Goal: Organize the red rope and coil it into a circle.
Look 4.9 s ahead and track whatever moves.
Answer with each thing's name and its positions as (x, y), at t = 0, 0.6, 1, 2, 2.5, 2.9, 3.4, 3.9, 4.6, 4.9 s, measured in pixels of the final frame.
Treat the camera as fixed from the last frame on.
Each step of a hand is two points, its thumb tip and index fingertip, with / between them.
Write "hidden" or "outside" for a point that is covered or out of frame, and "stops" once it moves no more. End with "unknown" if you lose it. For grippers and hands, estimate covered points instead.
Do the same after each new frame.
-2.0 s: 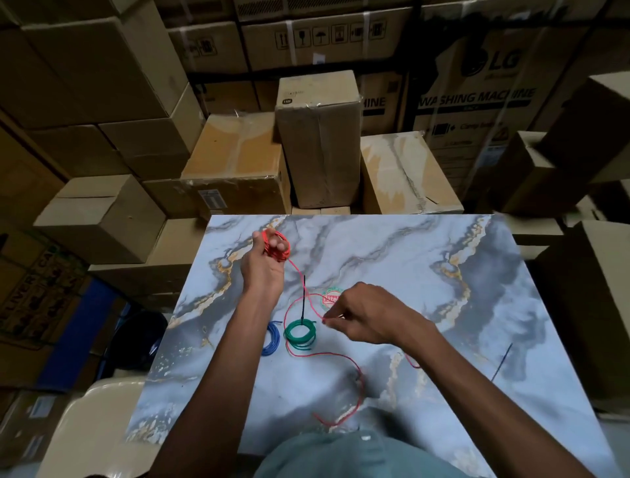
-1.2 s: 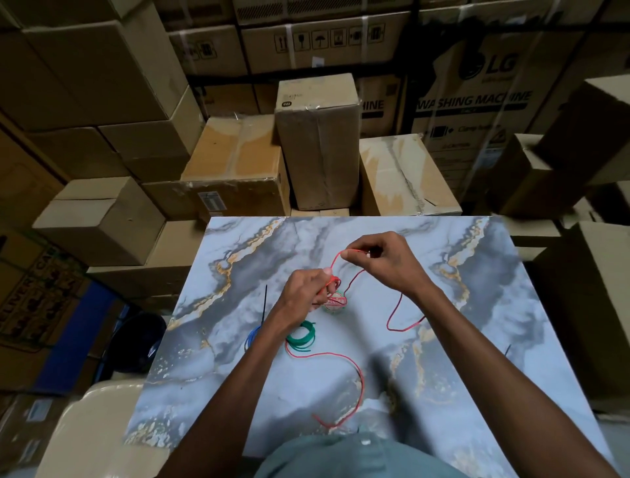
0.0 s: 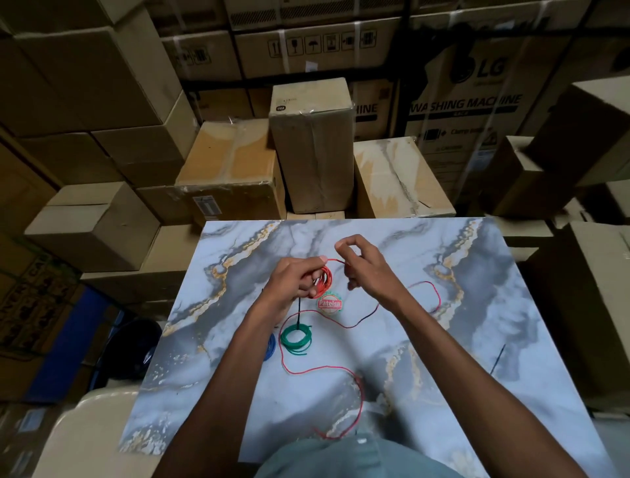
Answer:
red rope: (322, 282) (286, 248) (258, 247) (331, 279) (336, 278) (309, 289) (285, 262) (310, 273) (270, 270) (287, 252)
left hand: (325, 257)/(316, 280) (269, 234)/(280, 236) (238, 238)/(247, 229) (319, 266)/(326, 277) (325, 264)/(322, 279) (308, 271)/(302, 285) (293, 250)/(282, 272) (322, 268)/(305, 292) (281, 260)/(274, 285) (295, 242)/(290, 268)
right hand: (337, 246)/(337, 252) (349, 258)/(353, 276) (350, 279)/(344, 272) (337, 258)/(336, 255) (334, 279)/(330, 273) (367, 289)/(364, 282) (360, 261)/(405, 240) (349, 272)/(349, 263) (407, 268)/(406, 266) (356, 320)/(348, 303)

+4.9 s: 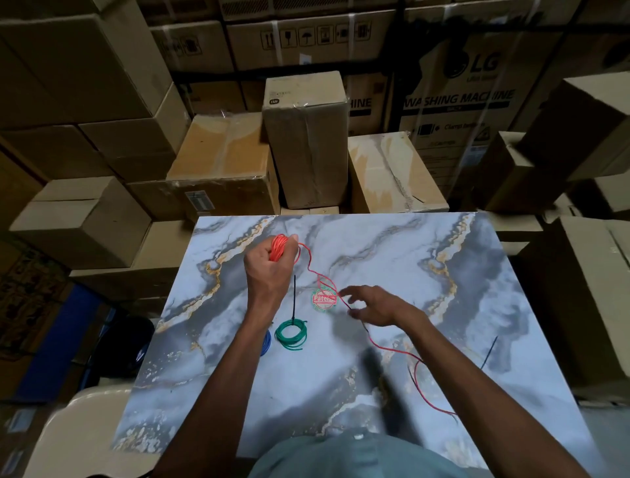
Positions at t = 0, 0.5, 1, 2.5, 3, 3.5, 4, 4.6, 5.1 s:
red rope: (282, 247) (291, 238) (280, 232) (283, 264) (305, 264) (312, 269) (245, 246) (319, 283) (272, 258)
left hand: (291, 237)/(285, 263) (283, 214)/(287, 233) (265, 211)/(262, 233) (293, 260)/(280, 278) (314, 244)/(305, 269) (298, 248)/(306, 263) (225, 238)/(240, 233) (311, 269)/(326, 288) (256, 242)/(262, 250)
right hand: (351, 314)/(343, 298) (293, 293)/(324, 242) (295, 282)/(296, 269) (408, 207)/(415, 207) (326, 249)/(321, 267) (342, 249)/(345, 268) (325, 307)/(316, 299) (327, 244)/(331, 247) (363, 257)/(372, 282)

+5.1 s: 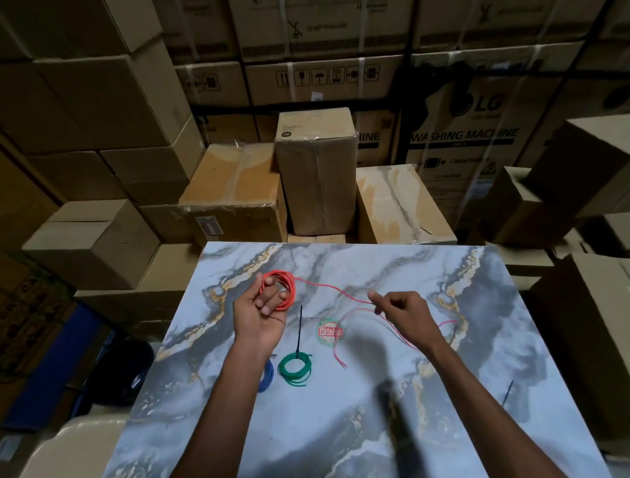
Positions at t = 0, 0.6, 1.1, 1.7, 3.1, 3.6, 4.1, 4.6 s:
red rope: (280, 290) (320, 299) (272, 273) (321, 298) (317, 291) (270, 280) (327, 308) (303, 285)
left hand: (264, 273)/(270, 282) (317, 275)/(316, 294) (251, 260)/(262, 263) (316, 284)/(335, 296) (301, 270)/(318, 286) (260, 268)/(278, 268) (320, 293)/(338, 315) (281, 268)/(300, 284)
right hand: (371, 291)/(381, 317) (334, 290)/(327, 290) (364, 310)/(361, 310) (333, 278)/(324, 276) (332, 293)/(330, 309) (329, 341)/(321, 341) (357, 260)/(360, 264) (346, 320)/(345, 352)

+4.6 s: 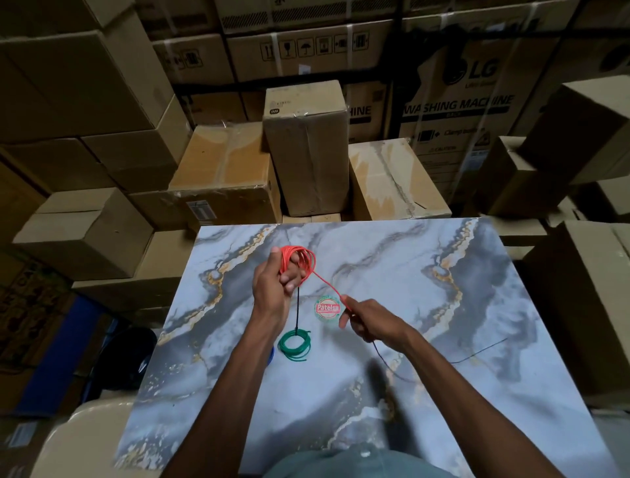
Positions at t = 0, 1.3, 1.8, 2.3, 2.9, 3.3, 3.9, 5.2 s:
red rope: (297, 263) (294, 255) (258, 252) (319, 295) (320, 285) (321, 283) (287, 268) (300, 286)
left hand: (274, 248)/(295, 262) (278, 242)/(298, 255) (243, 243)/(267, 243) (309, 278)/(326, 300) (304, 264)/(314, 288) (305, 262)/(314, 284) (264, 256)/(287, 266) (285, 263)/(291, 284)
right hand: (342, 296)/(343, 327) (352, 294)/(350, 296) (317, 319)/(312, 322) (358, 236)/(352, 232) (355, 258)/(350, 288) (340, 257)/(340, 287) (320, 325)/(311, 320) (335, 296)/(324, 292)

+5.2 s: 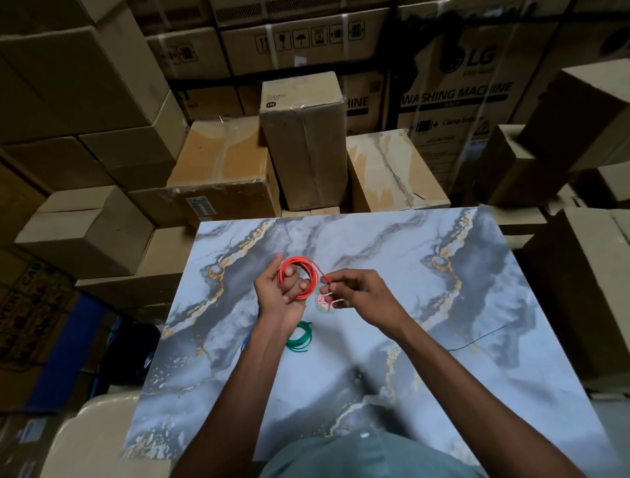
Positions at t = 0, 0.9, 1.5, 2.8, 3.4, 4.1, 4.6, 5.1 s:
red rope: (299, 277) (331, 281) (300, 277) (309, 272) (321, 276) (332, 297) (325, 283) (336, 286)
left hand: (284, 255)/(290, 275) (328, 251)/(332, 282) (290, 259)/(291, 269) (294, 254)/(297, 277) (296, 257)/(324, 274) (332, 283)/(335, 292) (313, 272)/(325, 281) (325, 280)/(341, 290)
right hand: (334, 286)/(324, 283) (346, 247)/(340, 261) (341, 272)/(330, 272) (319, 263)/(324, 283) (331, 262)/(345, 279) (329, 284)/(342, 289) (328, 265)/(324, 272) (351, 260)/(342, 278)

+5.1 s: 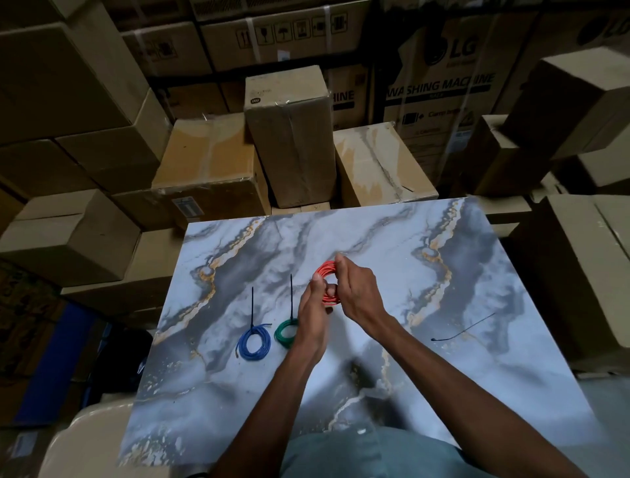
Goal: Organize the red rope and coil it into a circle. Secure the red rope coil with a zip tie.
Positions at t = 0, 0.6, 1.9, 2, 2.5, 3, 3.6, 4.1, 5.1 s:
red rope: (329, 282) (336, 294) (370, 328) (372, 329) (376, 325) (354, 311) (351, 305) (361, 303) (368, 301)
black zip tie: (465, 331) (465, 331) (486, 328) (487, 328) (487, 343) (449, 361) (412, 340) (398, 335) (389, 313)
left hand: (318, 276)/(334, 285) (325, 273)/(337, 295) (358, 308)/(364, 328) (360, 309)/(368, 330) (361, 305)/(370, 327) (337, 295)/(349, 314) (333, 289)/(347, 307) (347, 288)/(355, 307) (353, 285)/(360, 298)
right hand: (343, 255)/(334, 274) (345, 267)/(343, 279) (428, 349)/(427, 335) (438, 359)/(436, 341) (430, 337)/(428, 337) (399, 298)/(388, 298) (365, 309)/(365, 305) (360, 308)/(378, 296) (367, 305)/(380, 297)

